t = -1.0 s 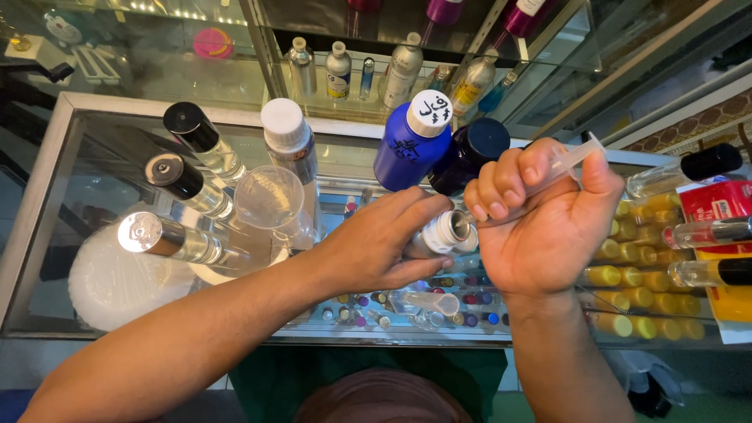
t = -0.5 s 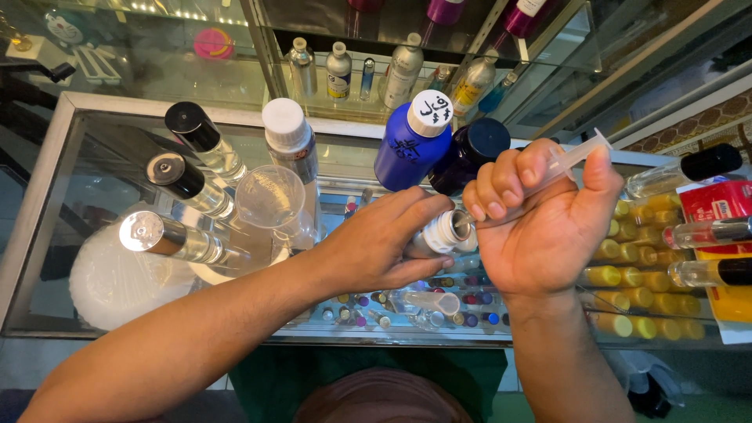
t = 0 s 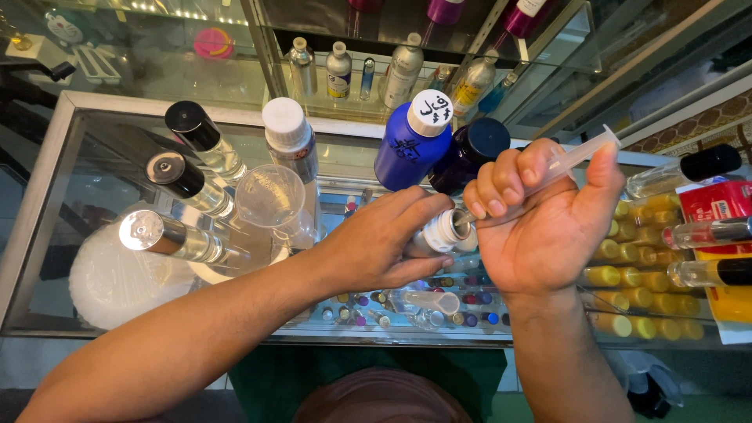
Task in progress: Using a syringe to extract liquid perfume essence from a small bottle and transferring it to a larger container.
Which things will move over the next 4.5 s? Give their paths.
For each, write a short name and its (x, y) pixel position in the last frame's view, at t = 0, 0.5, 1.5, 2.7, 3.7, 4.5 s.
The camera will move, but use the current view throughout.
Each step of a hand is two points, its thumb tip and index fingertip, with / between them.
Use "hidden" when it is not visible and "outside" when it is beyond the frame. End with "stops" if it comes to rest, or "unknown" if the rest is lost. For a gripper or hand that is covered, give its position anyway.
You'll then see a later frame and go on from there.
clear plastic syringe: (533, 183) (536, 181) (539, 181) (633, 167) (636, 156) (639, 152)
small open aluminium bottle: (435, 235) (434, 234) (435, 234) (430, 227) (423, 220) (424, 222)
left hand: (448, 265)/(451, 208) (448, 265)/(451, 206) (449, 263)/(451, 205) (448, 259)/(450, 202) (445, 246)/(438, 188) (442, 346)/(454, 266)
right hand: (610, 148)/(530, 188) (619, 148)/(530, 189) (629, 147)/(533, 191) (616, 178)/(667, 116) (637, 167)/outside (647, 160)/outside

